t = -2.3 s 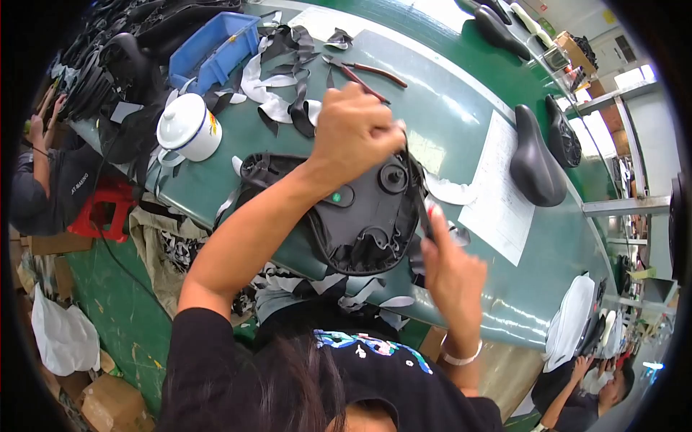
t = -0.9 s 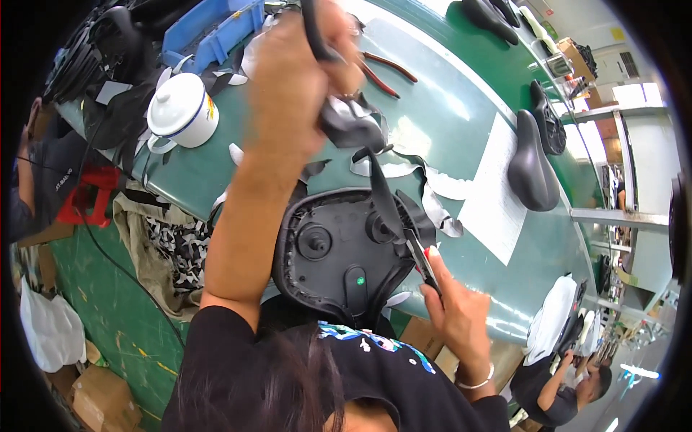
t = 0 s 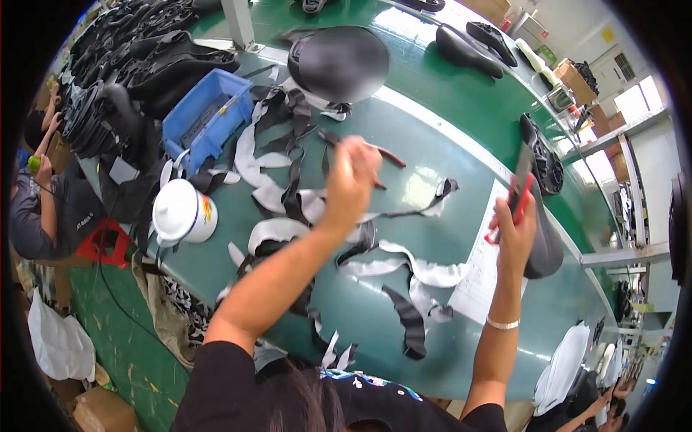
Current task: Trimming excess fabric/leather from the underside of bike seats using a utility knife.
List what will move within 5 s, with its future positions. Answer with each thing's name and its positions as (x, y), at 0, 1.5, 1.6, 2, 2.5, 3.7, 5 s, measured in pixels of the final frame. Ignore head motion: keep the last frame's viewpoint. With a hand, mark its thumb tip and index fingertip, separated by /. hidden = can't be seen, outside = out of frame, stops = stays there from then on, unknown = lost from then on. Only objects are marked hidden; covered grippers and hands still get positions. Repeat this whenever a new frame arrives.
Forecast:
red utility knife: (519, 192) (517, 138) (512, 135) (487, 239) (424, 284) (441, 318) (415, 305)
black bike seat: (337, 63) (277, 19) (277, 19) (277, 19) (277, 19) hidden hidden
black bike seat: (544, 160) (414, 201) (414, 200) (395, 229) (356, 269) (331, 323) (336, 369)
black bike seat: hidden (530, 136) (530, 135) (478, 152) stops
black trimmed leather strip: hidden hidden hidden hidden hidden (385, 286) (276, 310)
left hand: (368, 152)/(371, 157) (380, 181)/(380, 161) (379, 182)/(379, 162) (379, 186)/(386, 180) (360, 223)/(358, 217) (384, 291)/(373, 285) (164, 288)/(207, 330)
right hand: (500, 199)/(512, 184) (510, 151)/(520, 143) (507, 149)/(517, 140) (481, 248)/(488, 231) (430, 313)/(430, 286) (429, 327)/(449, 295) (435, 333)/(415, 309)

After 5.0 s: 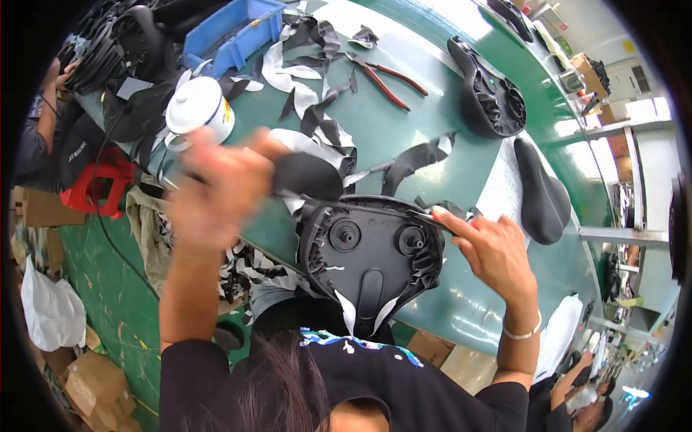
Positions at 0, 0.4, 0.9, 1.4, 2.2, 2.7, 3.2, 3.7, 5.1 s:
red utility knife: (435, 218) (447, 265) (431, 321) (435, 269) (455, 217) (401, 288) (427, 269) (412, 222) (497, 142)
black bike seat: (370, 257) (371, 263) (377, 271) (368, 263) (371, 216) (366, 230) (370, 235) outside hidden
bunch of black and white fabric scraps: (308, 108) (308, 108) (308, 108) (308, 108) (308, 108) (308, 108) (308, 108) (319, 168) (171, 225)
black trimmed leather strip: (306, 176) (395, 210) (390, 166) (340, 196) hidden hidden hidden hidden hidden
left hand: (175, 147)/(216, 203) (402, 220)/(402, 207) (225, 1)/(251, 23) (237, 74)/(258, 97) (360, 291)/(381, 268) (375, 265)/(378, 259) (359, 178)/(339, 166) (350, 94)/(318, 71) (165, 252)/(156, 242)
right hand: (454, 251)/(435, 221) (455, 285)/(455, 249) (422, 338)/(439, 308) (428, 292)/(451, 257) (438, 229)/(462, 205) (395, 301)/(389, 270) (421, 278)/(433, 256) (415, 224)/(414, 194) (495, 128)/(496, 124)

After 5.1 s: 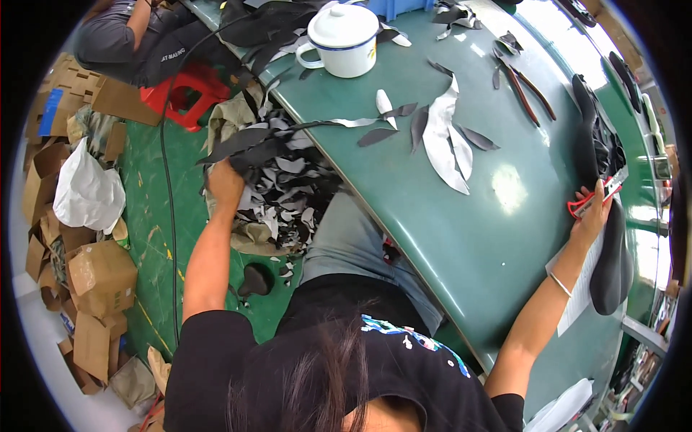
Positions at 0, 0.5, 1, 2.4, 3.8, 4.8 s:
red utility knife: (597, 197) (588, 210) (517, 304) (535, 216) (525, 258) (528, 298)
black bike seat: (596, 138) (594, 147) (516, 210) (455, 209) (477, 215) (472, 262)
bunch of black and white fabric scraps: (257, 146) (275, 144) hidden hidden hidden hidden
left hand: (241, 168)/(235, 155) (276, 158)/(273, 160) (527, 193)/(510, 163) (453, 171)/(439, 156) (529, 166)/(523, 167) (416, 89)/(434, 86)
right hand: (600, 183)/(601, 180) (596, 197)/(594, 192) (524, 292)/(525, 276) (511, 233)/(560, 211) (516, 281)/(538, 248) (523, 323)/(539, 288)

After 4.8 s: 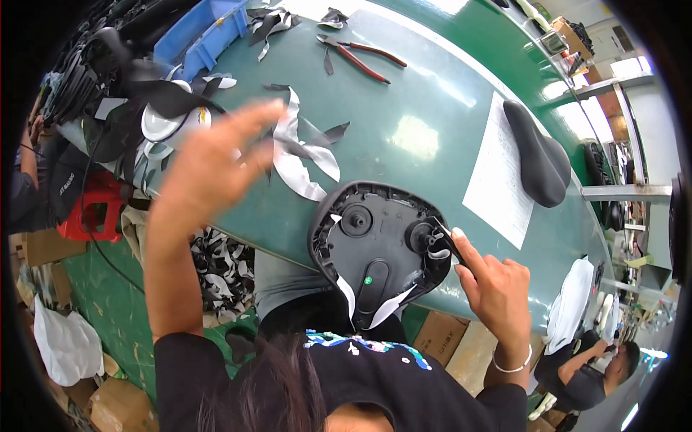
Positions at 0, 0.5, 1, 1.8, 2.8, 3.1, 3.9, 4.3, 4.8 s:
red utility knife: (452, 246) (434, 240) (454, 196) (426, 230) (443, 265) (417, 249) (563, 210) (390, 240) (438, 194)
black bike seat: (378, 246) (372, 201) (365, 212) (359, 207) (361, 201) (346, 198) (399, 32) outside outside
black bike seat: (540, 158) (540, 158) (540, 158) (540, 158) (540, 158) (540, 158) (535, 161) (415, 150) (349, 174)
black trimmed leather strip: hidden hidden hidden (359, 119) (377, 199) (218, 202) hidden hidden hidden
left hand: (221, 150)/(234, 134) (357, 220)/(325, 176) (342, 244)/(356, 254) (347, 92)/(351, 103) (341, 202)/(355, 196) (174, 156)/(212, 190) (369, 62)/(370, 83) (383, 82)/(384, 103) (373, 108)/(366, 106)
right hand: (462, 270)/(458, 233) (427, 261)/(445, 225) (451, 211)/(462, 191) (434, 258)/(440, 219) (434, 284)/(446, 255) (420, 278)/(424, 247) (560, 200)/(564, 194) (415, 239)/(415, 220) (453, 218)/(450, 184)

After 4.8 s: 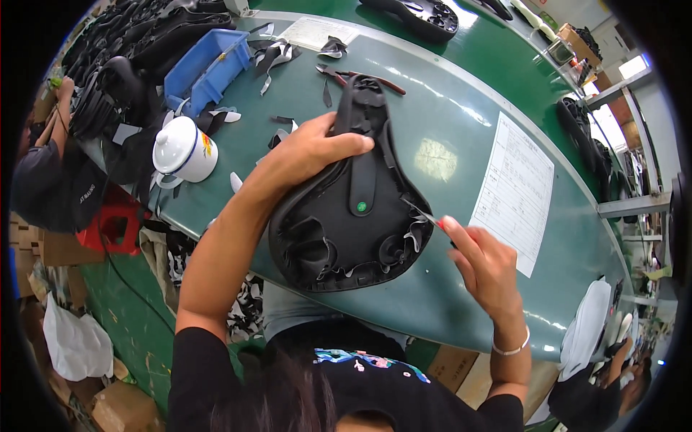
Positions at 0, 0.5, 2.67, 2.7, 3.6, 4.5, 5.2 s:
red utility knife: (438, 225) (417, 298) (436, 224) (429, 225) (429, 301) (515, 90) (526, 107)
black bike seat: (351, 205) (343, 230) (369, 259) (360, 270) (347, 287) outside outside
black bike seat: (575, 127) (575, 127) (575, 127) (575, 127) (575, 127) (575, 127) (428, 160)
black trimmed leather strip: hidden hidden (355, 204) (345, 219) (306, 167) (370, 220) (370, 220)
left hand: (367, 141)/(365, 137) (320, 173)/(318, 162) (294, 164)/(334, 181) (288, 187)/(331, 210) (236, 85)/(246, 125) (416, 183)/(410, 179) (385, 115)/(372, 86)
right hand: (455, 248)/(448, 214) (412, 313)/(430, 276) (452, 248)/(437, 215) (451, 247)/(432, 215) (434, 328)/(436, 289) (501, 92)/(510, 86) (518, 112)/(517, 97)

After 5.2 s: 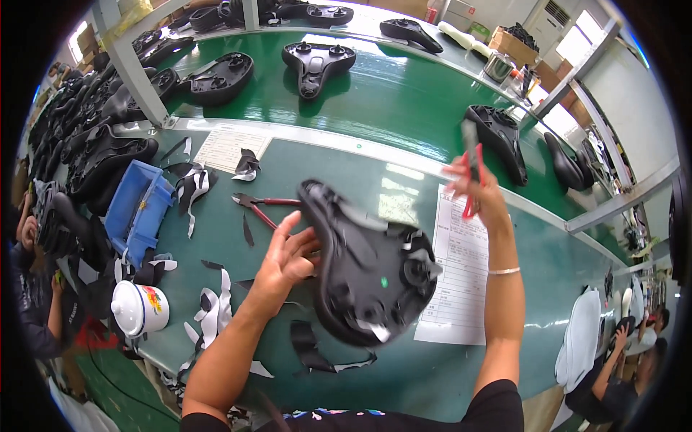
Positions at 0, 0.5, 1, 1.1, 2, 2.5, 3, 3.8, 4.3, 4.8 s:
red utility knife: (472, 173) (492, 151) (424, 298) (415, 320) (397, 373) (356, 355) (376, 388) (360, 354) (399, 396) (393, 407)
black bike seat: (370, 270) (376, 283) (340, 353) (306, 378) outside (276, 400) (281, 418) outside outside (296, 427)
black bike seat: (497, 138) (483, 130) (442, 203) stops
black trimmed leather strip: hidden hidden hidden hidden hidden hidden (302, 366) (281, 375) (289, 402) (283, 379)
left hand: (305, 264)/(294, 211) (353, 314)/(342, 247) (334, 299)/(332, 281) (306, 300)/(311, 290) (241, 352)/(245, 328) (336, 379)/(325, 360) (280, 348)/(293, 352) (265, 365)/(297, 367) (248, 389)/(255, 376) (210, 290)/(235, 323)
right hand: (464, 184)/(461, 163) (480, 146)/(487, 144) (424, 318)/(430, 298) (417, 334)/(423, 308) (370, 389)/(387, 363) (351, 380)/(363, 339) (385, 407)/(380, 386) (388, 366)/(359, 349) (415, 411)/(400, 386) (403, 426)/(398, 402)

